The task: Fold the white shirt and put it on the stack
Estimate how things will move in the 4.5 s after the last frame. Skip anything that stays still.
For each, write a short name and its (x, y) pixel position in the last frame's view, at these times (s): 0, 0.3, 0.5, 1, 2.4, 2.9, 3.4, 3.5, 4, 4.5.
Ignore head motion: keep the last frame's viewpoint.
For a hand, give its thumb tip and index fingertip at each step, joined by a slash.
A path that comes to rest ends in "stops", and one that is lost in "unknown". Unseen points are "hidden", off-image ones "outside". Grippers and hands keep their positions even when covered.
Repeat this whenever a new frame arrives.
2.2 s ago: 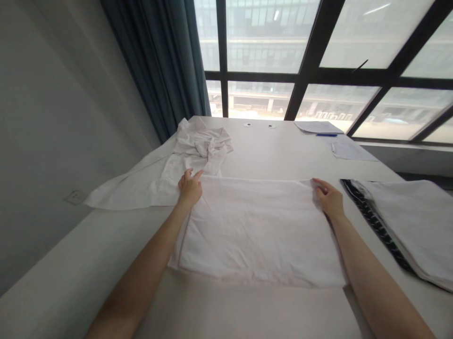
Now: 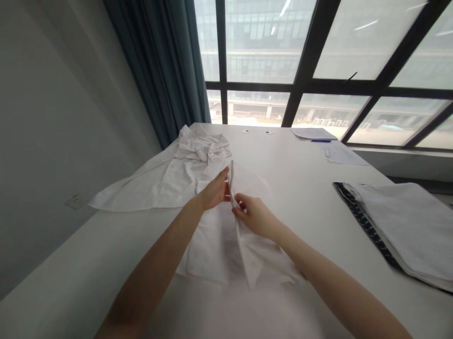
white folded shirt: (237, 235) (233, 236) (232, 231) (215, 229) (243, 223) (258, 227) stops
left hand: (231, 166)/(242, 180) (236, 188)/(234, 186) (232, 187)/(230, 184) (207, 188)/(204, 187) (214, 184)/(214, 187) (232, 182)/(229, 189) (227, 202)/(230, 192) (226, 209)/(229, 200) (226, 232)/(230, 219) (243, 248)/(251, 232)
right hand: (234, 210)/(237, 212) (230, 231)/(231, 224) (246, 250)/(248, 247) (244, 239)/(235, 237) (293, 258)/(277, 236) (308, 274)/(288, 257) (289, 280)/(272, 263) (290, 281)/(272, 264) (287, 286)/(270, 272) (287, 284)/(269, 269)

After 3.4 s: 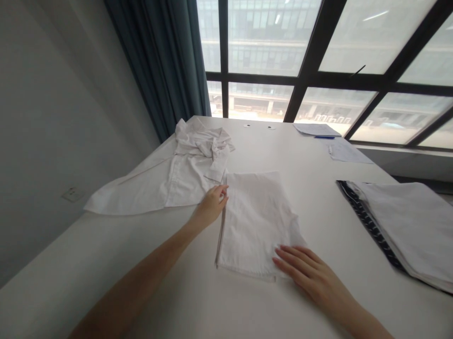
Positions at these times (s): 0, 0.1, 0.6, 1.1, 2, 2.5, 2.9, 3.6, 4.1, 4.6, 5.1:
white folded shirt: (258, 222) (258, 222) (256, 224) (256, 223) (259, 225) (245, 238) (243, 240) (244, 241) (244, 241) (251, 245) (252, 247)
left hand: (227, 198)/(231, 188) (226, 205)/(230, 196) (226, 228)/(230, 215) (243, 246)/(251, 229) (252, 282)/(263, 256) (234, 232)/(238, 224) (245, 252)/(247, 223) (263, 299)/(278, 270) (261, 318)/(279, 282) (246, 324)/(266, 308) (234, 205)/(231, 199)
right hand: (290, 279)/(273, 261) (291, 279)/(273, 262) (288, 284)/(271, 270) (287, 283)/(269, 267) (302, 257)/(290, 241) (274, 330)/(256, 291) (289, 200)/(287, 192) (288, 204)/(286, 201) (287, 204)/(285, 202) (302, 224)/(299, 221) (266, 189)/(268, 186)

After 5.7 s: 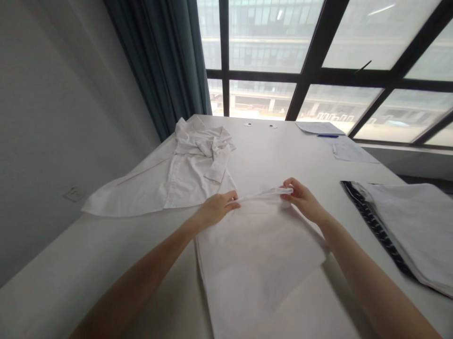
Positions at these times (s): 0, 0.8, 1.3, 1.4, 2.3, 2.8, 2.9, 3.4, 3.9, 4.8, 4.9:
white folded shirt: (256, 252) (263, 258) (263, 258) (263, 258) (262, 257) (261, 250) stops
left hand: (240, 205)/(235, 206) (233, 210)/(233, 209) (230, 209)/(228, 210) (228, 210)/(225, 211) (222, 216)/(213, 216) (221, 203)/(213, 206) (223, 201)/(216, 204) (225, 201)/(220, 205) (227, 201)/(225, 204) stops
right hand: (281, 196)/(287, 192) (290, 206)/(283, 203) (291, 199)/(287, 204) (292, 199)/(287, 206) (287, 197)/(283, 199) (294, 201)/(297, 209) (291, 200)/(295, 207) (289, 195)/(290, 197) (287, 202)/(294, 204) (285, 197)/(283, 196) (286, 196)/(284, 197)

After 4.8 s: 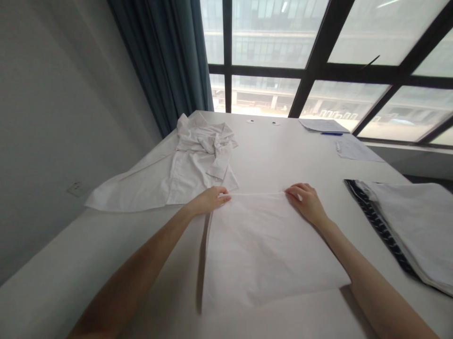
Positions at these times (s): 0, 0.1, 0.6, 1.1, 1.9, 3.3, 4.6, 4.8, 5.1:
left hand: (231, 198)/(227, 202) (230, 198)/(226, 203) (229, 199)/(226, 203) (230, 210)/(229, 201) (254, 220)/(251, 207) (235, 196)/(232, 196) (238, 197)/(233, 198) (235, 197)/(236, 194) (248, 212)/(252, 204)
right hand: (288, 194)/(285, 194) (288, 194)/(286, 195) (288, 191)/(285, 193) (286, 193)/(285, 195) (273, 215)/(265, 201) (272, 190)/(271, 194) (275, 195)/(276, 197) (276, 197)/(276, 198) (278, 197)/(281, 197)

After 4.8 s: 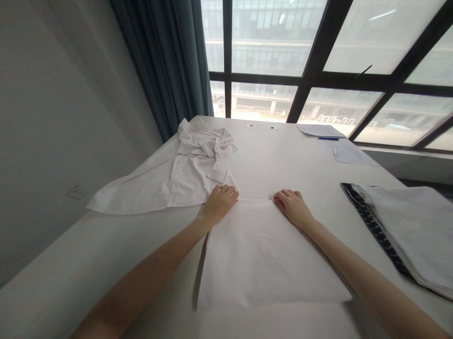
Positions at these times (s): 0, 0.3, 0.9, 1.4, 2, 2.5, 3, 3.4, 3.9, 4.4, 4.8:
white folded shirt: (262, 250) (262, 249) (262, 249) (263, 250) (263, 250) (263, 249) (261, 236) stops
left hand: (235, 200)/(236, 197) (247, 214)/(251, 207) (251, 218)/(253, 204) (226, 203)/(225, 201) (223, 201)/(221, 201) (263, 244)/(261, 218) (260, 231)/(256, 206) (243, 226)/(241, 204) (253, 267)/(256, 236) (245, 271)/(253, 240) (236, 285)/(251, 261)
right hand: (274, 200)/(274, 201) (277, 200)/(280, 200) (285, 201)/(285, 199) (296, 201)/(298, 199) (295, 200)/(295, 198) (283, 218)/(277, 205) (272, 218)/(268, 201) (286, 216)/(286, 201) (274, 249)/(269, 225) (293, 251)/(284, 228) (297, 272)/(280, 255)

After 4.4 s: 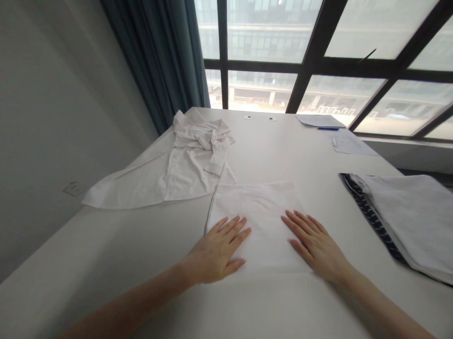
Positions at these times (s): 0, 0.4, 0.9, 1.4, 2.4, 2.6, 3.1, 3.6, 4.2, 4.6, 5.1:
white folded shirt: (260, 226) (260, 224) (263, 206) (264, 201) (264, 202) (264, 203) (264, 200) (265, 202) stops
left hand: (244, 261)/(251, 231) (235, 274)/(250, 251) (250, 237)/(255, 220) (250, 228)/(251, 219) (233, 222)/(245, 219) (227, 223)/(242, 219) (230, 220)/(235, 213) (228, 212)/(231, 210) (222, 206)/(228, 206) (222, 207)/(226, 206) (243, 222)/(243, 212)
right hand: (290, 241)/(282, 218) (295, 260)/(278, 245) (281, 235)/(267, 227) (289, 226)/(272, 214) (286, 226)/(274, 220) (294, 228)/(281, 219) (307, 228)/(299, 220) (309, 222)/(307, 216) (312, 220)/(306, 217) (314, 219)/(312, 217) (311, 217)/(308, 217)

